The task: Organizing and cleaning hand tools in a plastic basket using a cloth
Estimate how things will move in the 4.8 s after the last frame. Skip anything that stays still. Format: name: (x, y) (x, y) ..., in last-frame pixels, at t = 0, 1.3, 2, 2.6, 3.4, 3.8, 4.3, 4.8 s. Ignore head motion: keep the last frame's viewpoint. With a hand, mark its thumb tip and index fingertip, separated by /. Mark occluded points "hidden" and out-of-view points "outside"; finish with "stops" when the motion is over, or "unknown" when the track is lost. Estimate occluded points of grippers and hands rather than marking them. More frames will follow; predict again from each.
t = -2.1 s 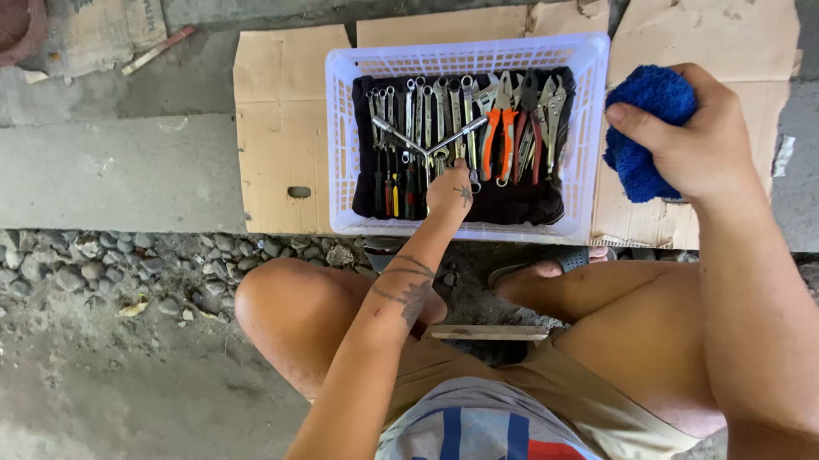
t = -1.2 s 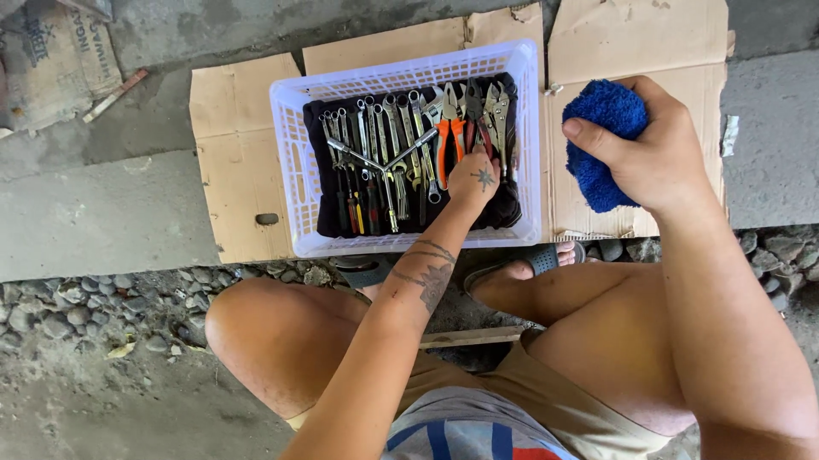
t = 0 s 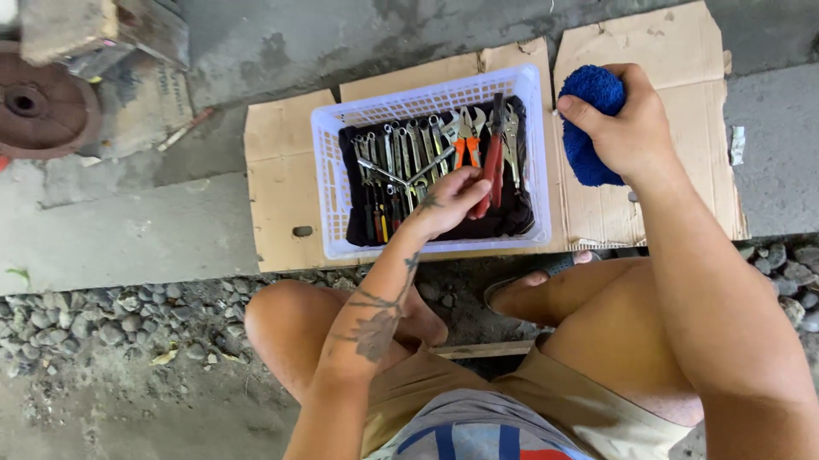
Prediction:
blue cloth: (591, 121) (488, 113) (398, 159) (396, 199) (418, 164) (423, 179) (442, 174) (437, 174)
red-handled pliers with dark jaws: (494, 151) (396, 174) (355, 146) (319, 162) (327, 213) (347, 160) (379, 147) (371, 146)
left hand: (485, 187)/(490, 192) (391, 185)/(419, 165) (364, 167)/(377, 142) (320, 160)/(356, 145) (349, 199)/(380, 228) (348, 168)/(376, 170) (378, 163)/(401, 147) (375, 159)/(401, 154)
right hand: (561, 100)/(596, 80) (497, 51)/(511, 57) (392, 152)/(411, 112) (375, 200)/(389, 160) (413, 154)/(439, 117) (393, 198)/(406, 154) (414, 185)/(437, 144) (413, 178)/(435, 136)

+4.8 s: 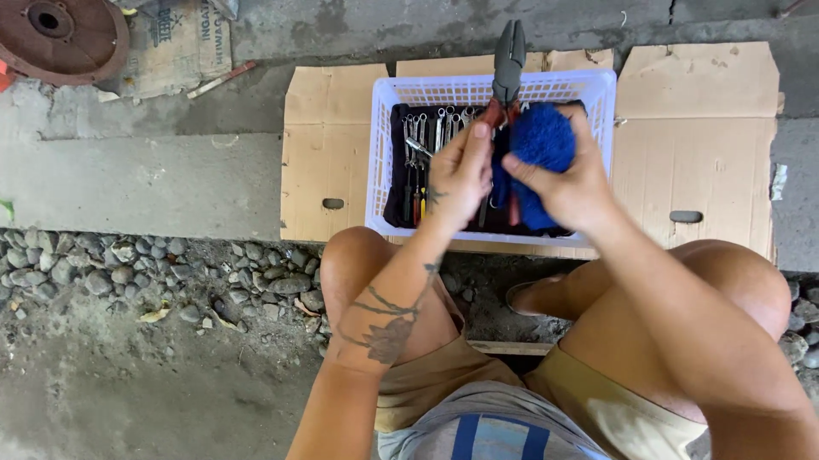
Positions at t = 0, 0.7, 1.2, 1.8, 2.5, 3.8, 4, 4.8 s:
blue cloth: (539, 156) (608, 147) (675, 166) (636, 182) (666, 172) stops
red-handled pliers with dark jaws: (504, 110) (549, 116) (595, 118) (581, 109) (539, 109) (511, 119) (512, 119) (478, 132)
left hand: (481, 130)/(501, 130) (551, 131)/(555, 135) (608, 128)/(599, 135) (588, 117)/(580, 125) (491, 111)/(521, 119) (484, 150)/(497, 126) (491, 150)/(501, 129) (473, 133)/(500, 119)
right hand: (511, 156)/(542, 117) (599, 151)/(620, 120) (685, 169)/(733, 144) (681, 117)/(682, 126) (572, 147)/(557, 135) (526, 145)/(517, 145) (528, 145)/(522, 144) (484, 163)/(485, 143)

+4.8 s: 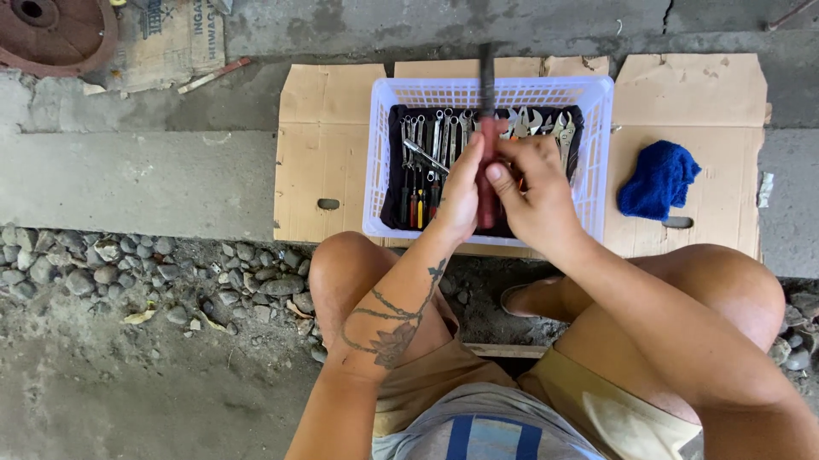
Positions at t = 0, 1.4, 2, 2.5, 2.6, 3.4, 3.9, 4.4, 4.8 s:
red-handled pliers with dark jaws: (488, 133) (505, 119) (545, 131) (610, 140) (617, 140) (617, 140) (578, 147) (555, 151) (556, 152)
left hand: (481, 133)/(508, 120) (498, 120)/(524, 105) (572, 138)/(569, 115) (543, 173)/(543, 172) (551, 177)/(541, 181) (546, 178)/(539, 173) (579, 139)/(571, 146) (556, 162)/(550, 151) (553, 153)/(547, 148)
right hand: (493, 164)/(495, 143) (512, 176)/(506, 178) (522, 182)/(541, 162) (585, 186)/(604, 171) (591, 185)/(611, 171) (594, 183)/(614, 168) (561, 188)/(582, 169) (534, 193)/(574, 164) (543, 187)/(555, 178)

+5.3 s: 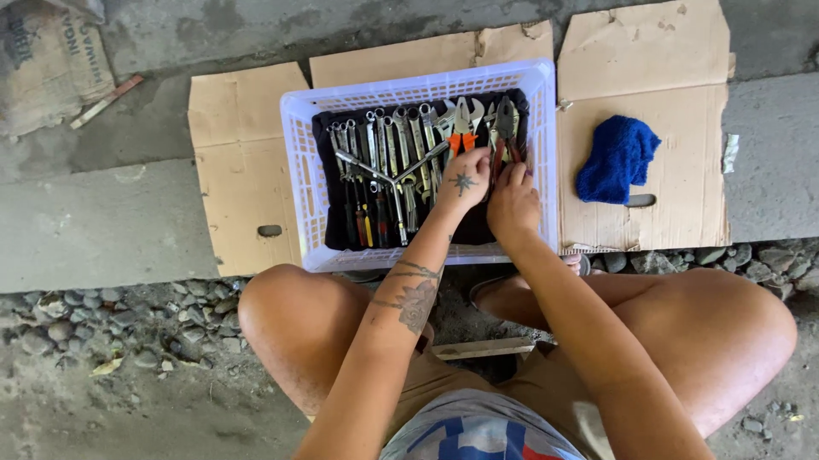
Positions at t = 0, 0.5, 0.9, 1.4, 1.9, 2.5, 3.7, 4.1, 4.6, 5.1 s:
red-handled pliers with dark jaws: (507, 142) (507, 142) (507, 141) (507, 178) stops
orange-handled pliers: (462, 141) (462, 141) (464, 141) (471, 141) (457, 90) (441, 192) (452, 254) (450, 228) (427, 181) (365, 194)
left hand: (490, 155)/(493, 148) (456, 183)/(446, 175) (460, 179)/(449, 175) (466, 174)/(455, 171) (460, 179)/(455, 143) (389, 218)/(435, 239) (414, 270)/(433, 274) (399, 247)/(434, 261) (377, 246)/(385, 168) (368, 204)/(414, 162)
right hand: (501, 190)/(513, 166) (506, 195)/(511, 167) (497, 199)/(500, 169) (470, 176)/(487, 158) (465, 173)/(459, 145) (483, 211)/(453, 250) (454, 233)/(486, 180) (547, 181)/(503, 159) (435, 233)/(440, 203) (382, 306)/(374, 260)

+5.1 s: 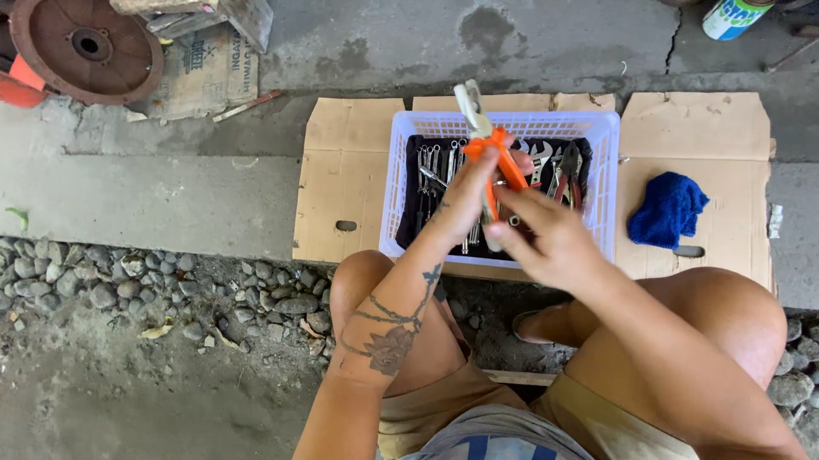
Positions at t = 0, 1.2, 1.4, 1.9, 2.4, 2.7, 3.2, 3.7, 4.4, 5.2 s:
orange-handled pliers: (489, 144) (528, 153) (540, 143) (577, 147) (542, 165) (538, 173) stops
left hand: (491, 150)/(519, 140) (553, 161)/(562, 155) (548, 152)/(554, 144) (516, 170)/(497, 112) (482, 166)/(460, 119) (487, 161)/(467, 115) (515, 203)/(511, 184) (529, 218)/(521, 190) (534, 215)/(524, 189) (474, 190)/(471, 159)
right hand: (489, 225)/(488, 191) (483, 216)/(529, 176) (510, 201)/(553, 172) (547, 195)/(593, 168) (520, 199)/(563, 179) (517, 200)/(555, 187) (551, 201)/(575, 193) (567, 196)/(577, 178) (569, 200)/(580, 185) (541, 200)/(552, 166)

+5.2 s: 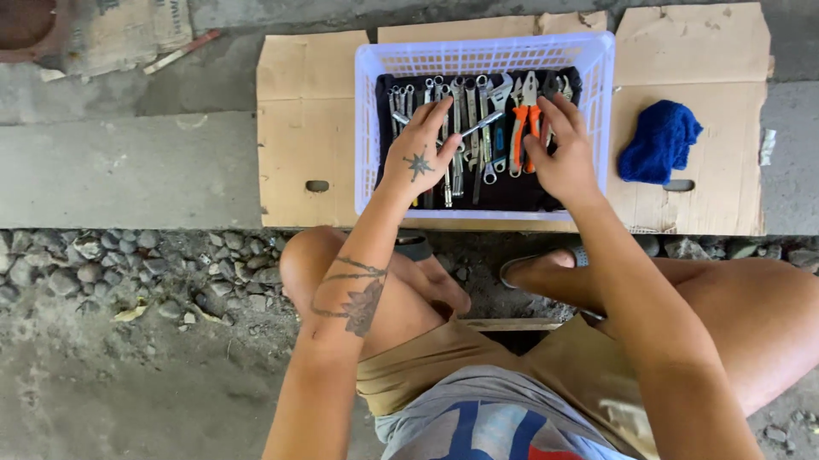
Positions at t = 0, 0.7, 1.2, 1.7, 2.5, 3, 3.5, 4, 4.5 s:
left hand: (457, 134)/(451, 97) (427, 135)/(419, 108) (426, 133)/(419, 108) (426, 136)/(416, 110) (382, 113)/(372, 96) (403, 120)/(392, 101) (404, 124)/(395, 106) (403, 118)/(395, 100) (461, 102)/(456, 64)
right hand: (530, 140)/(543, 100) (490, 172)/(495, 173) (479, 188)/(499, 185) (495, 187)/(505, 179) (487, 177)/(506, 182) (486, 179)/(507, 181) (491, 173)/(509, 177) (489, 142)/(486, 132) (520, 103)/(523, 46)

